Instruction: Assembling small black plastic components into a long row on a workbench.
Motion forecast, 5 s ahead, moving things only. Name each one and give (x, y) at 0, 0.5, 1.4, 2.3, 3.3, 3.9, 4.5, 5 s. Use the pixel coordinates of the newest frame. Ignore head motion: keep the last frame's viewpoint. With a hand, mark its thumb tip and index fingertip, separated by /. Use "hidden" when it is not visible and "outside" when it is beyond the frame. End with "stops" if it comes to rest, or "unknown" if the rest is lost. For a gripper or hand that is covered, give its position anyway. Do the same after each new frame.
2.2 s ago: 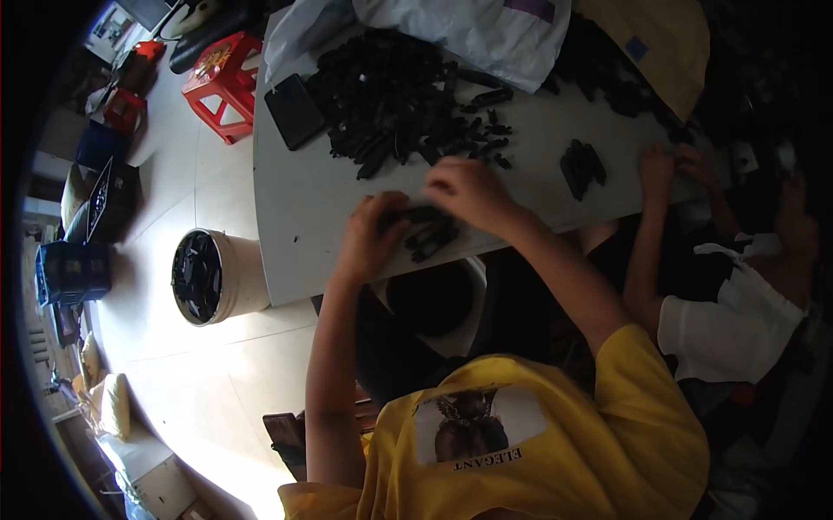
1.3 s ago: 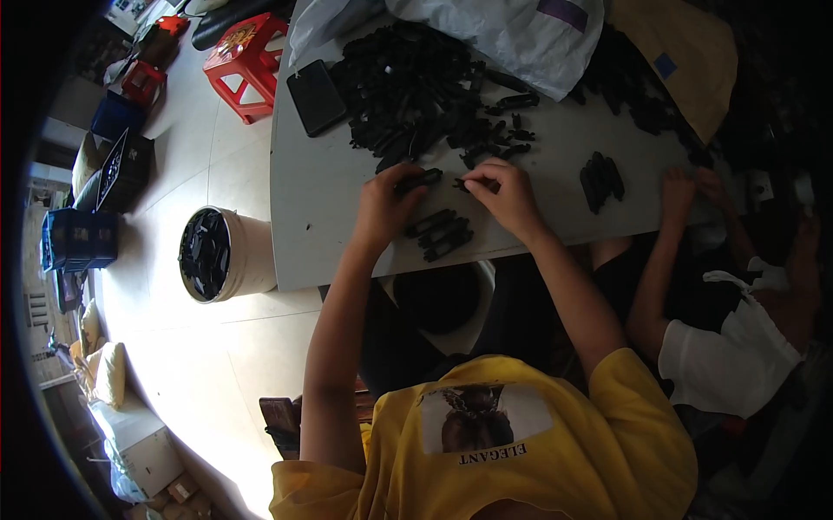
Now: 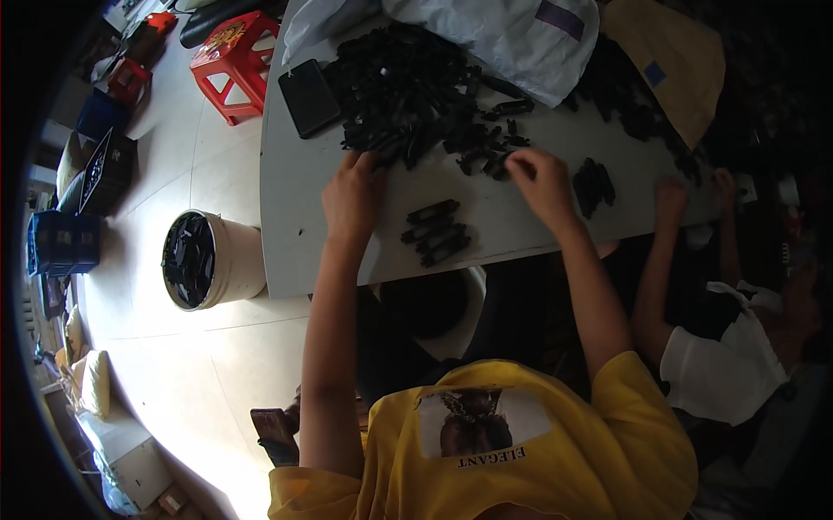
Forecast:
black oblong plastic shell: hidden (364, 190) (416, 190) (412, 189) (411, 174) (388, 159) (387, 163) (394, 184)
small black plastic insert: (510, 161) (491, 174) (452, 185) hidden hidden hidden hidden hidden
left hand: (376, 172)/(376, 159) (364, 197)/(369, 173) (417, 200)/(415, 179) (421, 200)/(419, 179) (419, 191)/(415, 175) (388, 168)/(383, 157) (373, 167)/(380, 155) (380, 163)/(397, 161)
right hand: (505, 169)/(503, 164) (490, 182)/(487, 171) (441, 186)/(438, 177) (423, 179)/(424, 180) (422, 167)/(420, 169) (430, 173)/(420, 165) (392, 174)/(398, 170) (401, 178)/(399, 169)

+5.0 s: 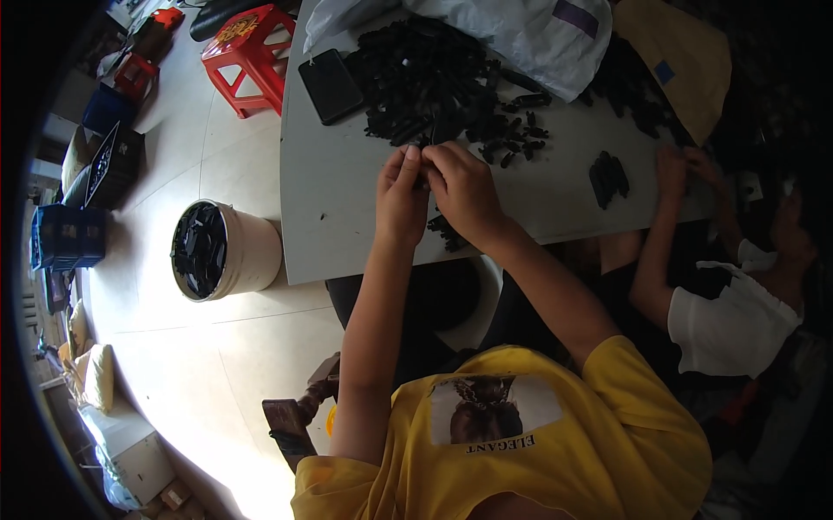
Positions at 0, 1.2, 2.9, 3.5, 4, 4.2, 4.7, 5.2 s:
black oblong plastic shell: (422, 169) (480, 228) (478, 187) (433, 162) (459, 184) (459, 184) (452, 190) (454, 194)
small black plastic insert: hidden hidden hidden (503, 184) (507, 183) (481, 171) hidden hidden
left hand: (408, 148)/(424, 147) (462, 249)/(477, 207) (477, 204)/(470, 174) (440, 173)/(428, 160) (461, 227)/(440, 170) (470, 248)/(446, 168) (468, 247)/(436, 163) (468, 248)/(436, 164)
right hand: (428, 164)/(426, 155) (467, 259)/(487, 216) (502, 198)/(489, 172) (505, 190)/(511, 187) (502, 185)/(503, 174) (476, 176)/(476, 166) (460, 187)/(451, 178) (456, 187)/(449, 178)

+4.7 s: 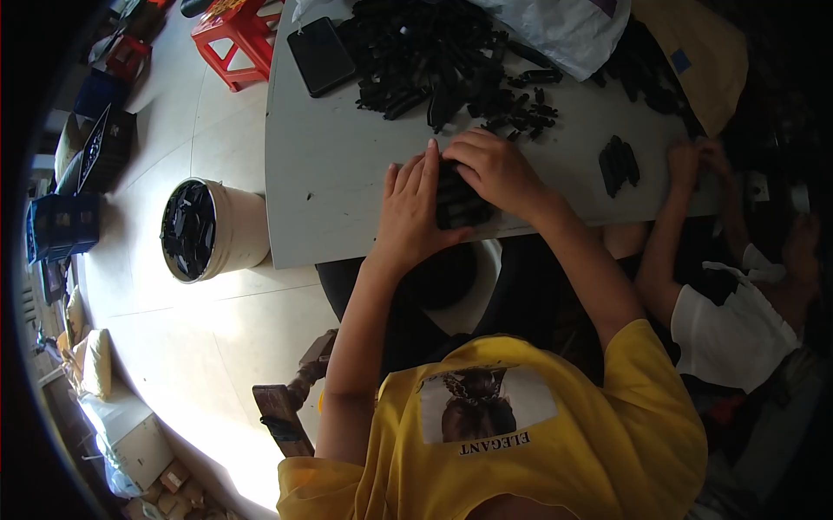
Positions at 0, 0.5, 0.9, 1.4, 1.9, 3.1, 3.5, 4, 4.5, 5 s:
black oblong plastic shell: (453, 183) (455, 186) (457, 182) hidden hidden (342, 165) stops
black oblong plastic shell: (449, 169) (450, 173) (452, 168) hidden hidden (355, 156) stops
small black plastic insert: hidden hidden hidden hidden hidden hidden hidden hidden (483, 162) (480, 181)
left hand: (464, 229)/(432, 139) (464, 230)/(432, 140) (456, 226)/(428, 142) (458, 209)/(467, 161) (399, 142)/(388, 118) (458, 210)/(467, 165) (463, 213)/(470, 169) (454, 121)/(449, 91) (447, 172)/(443, 155) (449, 189)/(448, 170)
right hand: (458, 165)/(448, 155) (453, 165)/(445, 155) (457, 160)/(457, 155) (475, 181)/(477, 178) (512, 146)/(510, 138) (485, 204)/(483, 197) (484, 196)/(483, 195) (478, 135)/(484, 127) (481, 164)/(483, 157) (474, 181)/(473, 175)

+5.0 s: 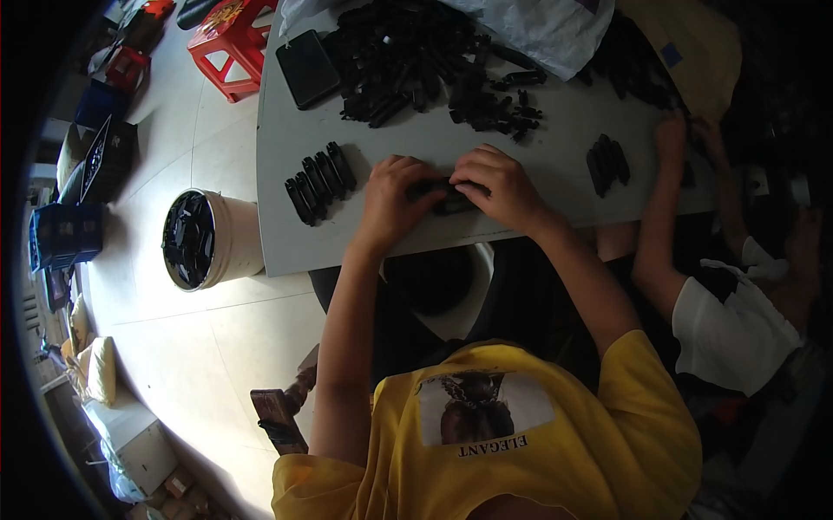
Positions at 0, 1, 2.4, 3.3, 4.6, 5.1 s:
black oblong plastic shell: (440, 187) (461, 196) stops
black oblong plastic shell: hidden (392, 106) (443, 167) (467, 182) stops
black oblong plastic shell: hidden hidden hidden (449, 134) (458, 148) (457, 150)
small black plastic insert: hidden hidden hidden (529, 123) (523, 133) (470, 150)
left hand: (436, 195)/(434, 176) (400, 124)/(387, 101) (442, 175)/(444, 156) (424, 137)/(437, 120) (434, 164)/(433, 146) (439, 169)/(437, 150)
right hand: (460, 187)/(458, 180) (490, 165)/(487, 163) (460, 155)/(462, 152) (531, 128)/(528, 119) (535, 138)/(532, 129) (464, 154)/(465, 142)

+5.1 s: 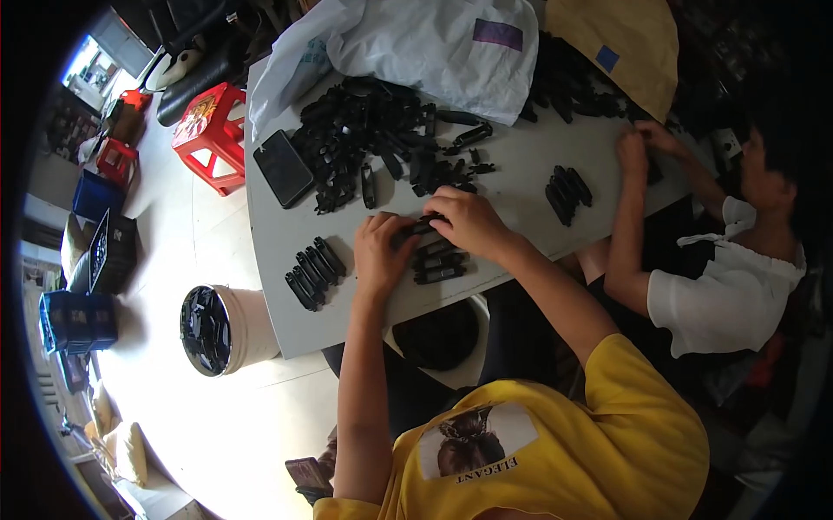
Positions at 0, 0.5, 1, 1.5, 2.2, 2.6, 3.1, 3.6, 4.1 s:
black oblong plastic shell: (419, 225) (416, 227) (411, 233) (432, 236) stops
black oblong plastic shell: (368, 186) (368, 186) (368, 186) (366, 180) (415, 203) (441, 195) (426, 204) (417, 205) hidden
small black plastic insert: hidden hidden hidden hidden (495, 174) (469, 180) hidden hidden hidden
left hand: (413, 241)/(408, 224) (413, 240)/(409, 223) (414, 241)/(410, 224) (370, 190)/(363, 176) (407, 213)/(397, 194) (466, 197)/(458, 180) (431, 196)/(426, 186) (403, 215)/(399, 192) (395, 219)/(388, 204)
right hand: (431, 222)/(430, 211) (434, 225)/(432, 214) (425, 221)/(426, 217) (468, 178)/(469, 177) (496, 182)/(490, 162) (475, 185)/(474, 168) (486, 168)/(486, 152) (446, 198)/(442, 187) (457, 201)/(455, 196)

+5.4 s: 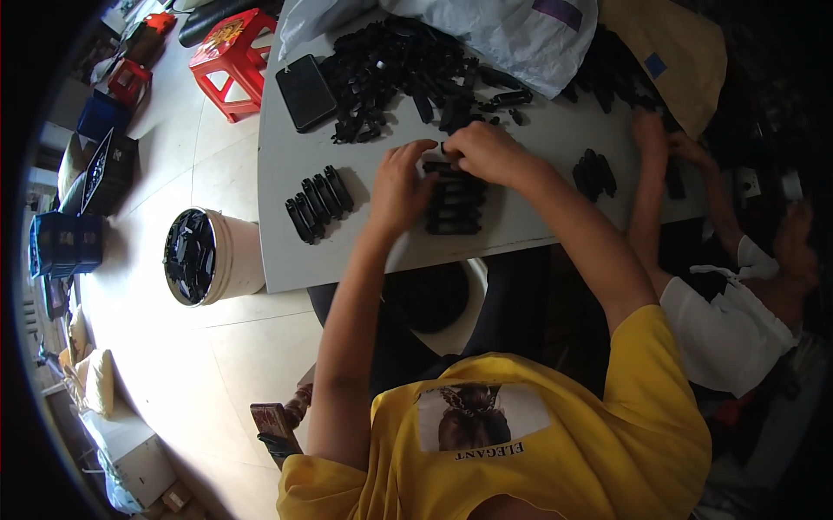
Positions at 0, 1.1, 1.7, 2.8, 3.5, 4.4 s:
black oblong plastic shell: (453, 227) (340, 190) (373, 210) stops
black oblong plastic shell: (454, 213) (354, 181) (388, 205) stops
black oblong plastic shell: (458, 199) (366, 175) (403, 202) stops
black oblong plastic shell: (458, 186) (376, 172) (416, 197) stops
black oblong plastic shell: (445, 168) (386, 167) (430, 190) stops
black oblong plastic shell: hidden hidden hidden (446, 106) (490, 202) (472, 203)
left hand: (436, 184)/(440, 152) (345, 200)/(330, 159) (377, 217)/(364, 168) (433, 111)/(437, 104) (479, 209)/(487, 197) (462, 208)/(473, 195)
right hand: (461, 162)/(459, 159) (393, 163)/(404, 163) (465, 167)/(470, 164) (516, 164)/(514, 154) (509, 203)/(510, 195) (492, 214)/(494, 205)

